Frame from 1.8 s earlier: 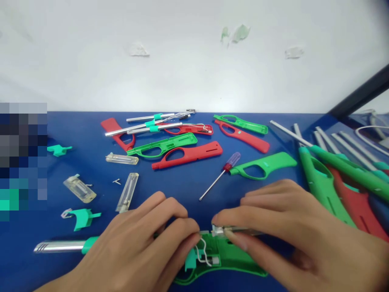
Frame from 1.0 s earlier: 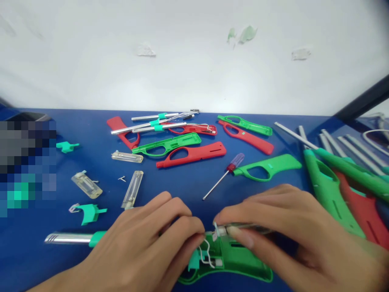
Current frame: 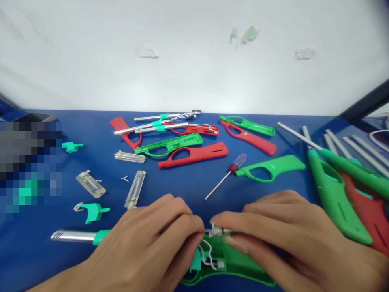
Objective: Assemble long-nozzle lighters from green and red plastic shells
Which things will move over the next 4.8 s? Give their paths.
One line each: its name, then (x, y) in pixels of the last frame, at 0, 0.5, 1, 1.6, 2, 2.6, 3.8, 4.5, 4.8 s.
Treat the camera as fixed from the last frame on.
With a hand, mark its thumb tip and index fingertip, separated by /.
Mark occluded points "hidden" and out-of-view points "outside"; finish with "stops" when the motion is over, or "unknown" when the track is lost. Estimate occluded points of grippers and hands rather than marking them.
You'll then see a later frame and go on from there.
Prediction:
clear plastic fuel tank: (236, 233) (234, 234) (229, 234) (228, 235) (226, 236) (227, 234) (233, 248) (239, 248) (235, 247)
left hand: (195, 224)/(201, 233) (192, 224)/(200, 233) (193, 227)/(199, 236) (194, 228)/(200, 237) (196, 232)/(200, 239) (192, 228)/(202, 235) (188, 227)/(200, 231) (187, 229)/(204, 229) (190, 226)/(203, 229)
right hand: (235, 239)/(213, 227) (230, 231)/(213, 227) (230, 235)/(215, 232) (235, 231)/(215, 233) (241, 228)/(225, 242) (239, 236)/(214, 234) (232, 263)/(218, 246) (230, 260)/(210, 233) (238, 251)/(217, 253)

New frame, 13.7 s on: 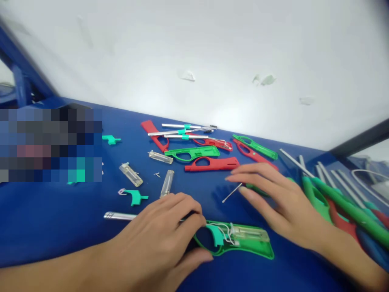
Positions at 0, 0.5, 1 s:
green lighter shell half: (193, 152) (190, 151) (237, 155)
right hand: (241, 191)/(227, 180) (189, 155)/(186, 145) (226, 169)/(221, 163)

